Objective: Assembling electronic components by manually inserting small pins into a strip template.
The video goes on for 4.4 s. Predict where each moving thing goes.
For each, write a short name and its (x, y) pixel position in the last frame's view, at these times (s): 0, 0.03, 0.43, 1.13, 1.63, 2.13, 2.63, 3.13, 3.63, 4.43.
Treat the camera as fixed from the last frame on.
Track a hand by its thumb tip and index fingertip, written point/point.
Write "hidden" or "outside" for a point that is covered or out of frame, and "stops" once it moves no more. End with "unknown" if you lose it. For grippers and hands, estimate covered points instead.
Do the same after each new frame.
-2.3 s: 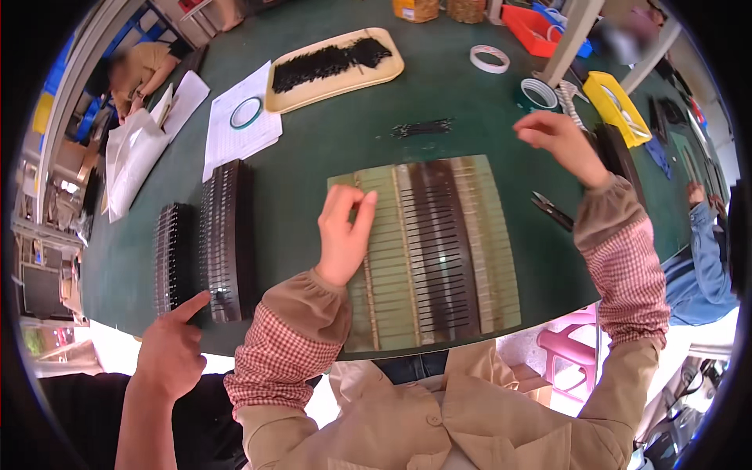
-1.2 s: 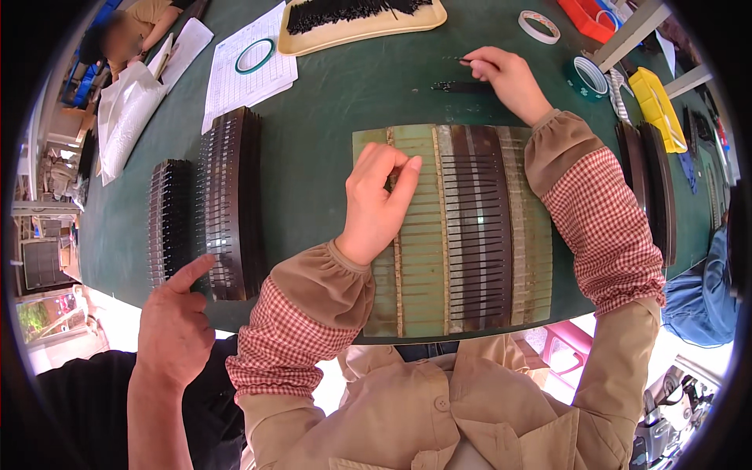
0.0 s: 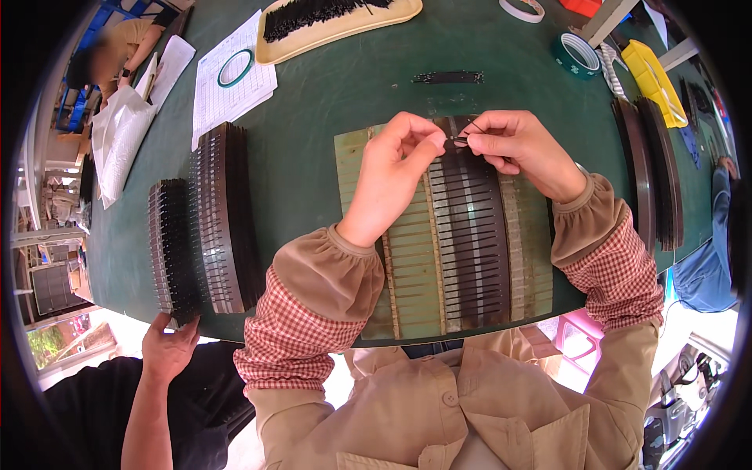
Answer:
small bunch of black pins: (465, 136) (465, 136) (469, 139) (462, 126) (481, 115) (466, 119) (461, 120) (461, 121) (458, 118) (458, 111)
left hand: (444, 141)/(438, 143) (443, 143)/(439, 145) (441, 153)/(438, 153) (405, 155)/(411, 142) (411, 154)/(425, 136) (411, 142)/(411, 133) (404, 148)/(407, 140) (409, 160)/(429, 137) (430, 130)/(427, 134) (402, 141)/(405, 133)
right hand: (466, 140)/(466, 146) (467, 139)/(466, 146) (466, 149)/(463, 146) (462, 133)/(458, 127) (474, 124)/(478, 118) (464, 129)/(462, 128) (459, 129)/(457, 124) (459, 124)/(458, 120) (458, 124)/(454, 129) (454, 123)/(450, 117)

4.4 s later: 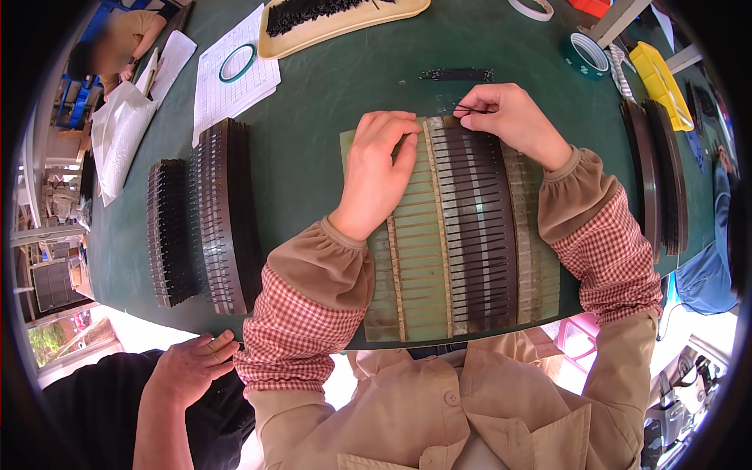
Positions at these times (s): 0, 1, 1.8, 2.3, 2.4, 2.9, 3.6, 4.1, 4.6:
green tape roll: hidden hidden (351, 355) (393, 386) (421, 381) (467, 364) stops
small bunch of black pins: (468, 109) (445, 73) hidden hidden hidden hidden hidden hidden hidden
left hand: (411, 139)/(414, 131) (340, 269)/(329, 240) (336, 343)/(339, 339) (366, 376)/(369, 371) (406, 371)/(406, 367) (463, 363)/(461, 355) (470, 399)/(482, 384) stops
right hand: (464, 121)/(459, 115) (463, 82)/(454, 73) (498, 76)/(487, 76) (542, 167)/(522, 161) (529, 237)/(511, 233) (490, 329)/(490, 326) (450, 105)/(446, 102) (450, 106)/(450, 104) (483, 126)/(459, 112)

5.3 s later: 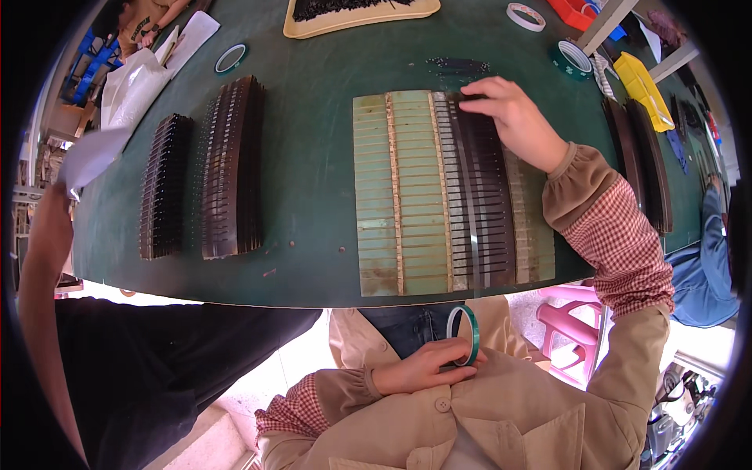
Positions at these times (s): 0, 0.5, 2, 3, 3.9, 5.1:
right hand: (493, 116)/(467, 101) (480, 143)/(457, 118) (490, 183)/(461, 160) (495, 219)/(473, 188) (497, 250)/(476, 214) (506, 278)/(486, 247)

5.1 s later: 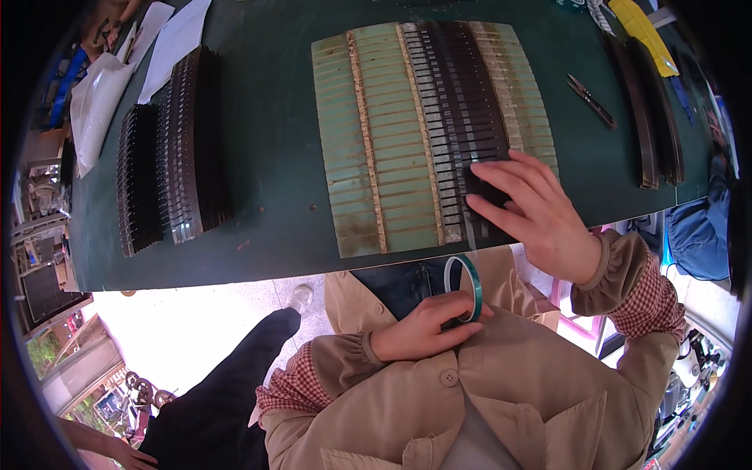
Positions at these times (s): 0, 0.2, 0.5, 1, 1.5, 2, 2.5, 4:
green tape roll: (463, 288) (463, 287) (461, 287) (456, 284) (467, 282) (467, 286) (468, 292) (479, 286)
black thread snips: (591, 101) (591, 101) (591, 101) (591, 101) (601, 95) (506, 238) (552, 201) hidden
right hand: (509, 227)/(481, 190) (501, 239)/(474, 210) (502, 248)/(477, 219) (535, 219)/(517, 199) (594, 96)/(597, 84) (517, 243)/(508, 222) (550, 203)/(550, 181) (447, 25)/(447, 21)

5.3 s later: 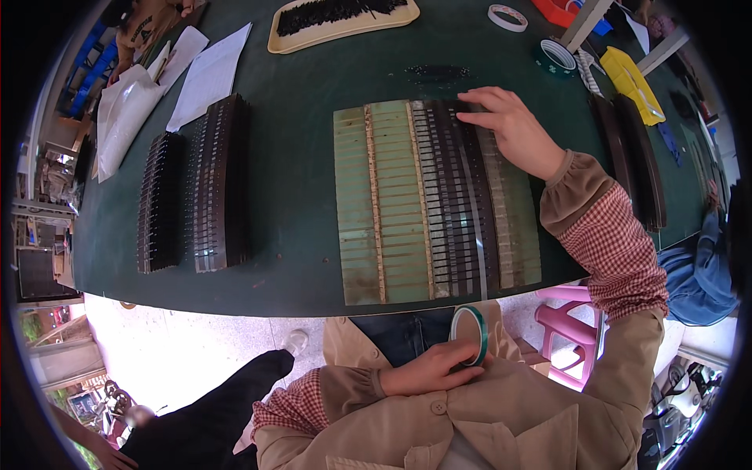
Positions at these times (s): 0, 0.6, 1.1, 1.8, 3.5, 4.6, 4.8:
right hand: (493, 124)/(466, 104) (494, 153)/(462, 132) (495, 171)/(461, 151) (497, 195)/(468, 168) (509, 254)/(488, 222) (504, 291)/(481, 263) (509, 294)/(479, 270)

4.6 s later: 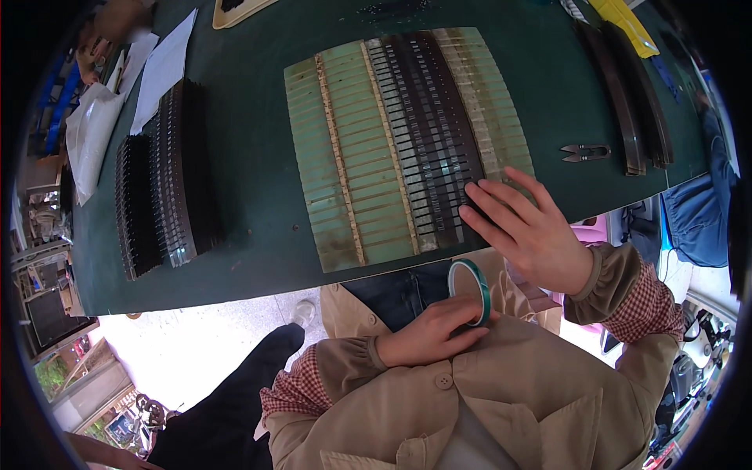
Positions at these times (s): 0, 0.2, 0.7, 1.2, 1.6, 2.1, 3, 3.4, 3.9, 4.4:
brown carrier strip: (447, 134) (447, 134) (447, 134) (447, 134) (447, 134) (447, 134) (447, 134) (447, 134) (439, 120) (434, 85)
green tape roll: (469, 294) (469, 292) (470, 287) (465, 278) (474, 293) (472, 298) (319, 300) stops
black thread snips: (585, 153) (585, 153) (585, 153) (588, 158) (526, 226) (490, 246) hidden hidden hidden (573, 155)
left hand: (483, 333)/(489, 317) (481, 334)/(490, 317) (479, 317)/(481, 316) (470, 262)/(476, 265) (468, 266)/(475, 261) (466, 269)/(467, 271) (312, 313)/(288, 310) (469, 291)/(491, 253) (466, 295)/(488, 253) (445, 293)/(445, 258)
right hand: (504, 238)/(474, 208) (510, 240)/(471, 216) (507, 255)/(476, 233) (588, 162)/(586, 134) (534, 221)/(529, 196) (517, 240)/(496, 225) (456, 30)/(422, 10) (435, 41)/(399, 17) (406, 22)/(401, 29) outside

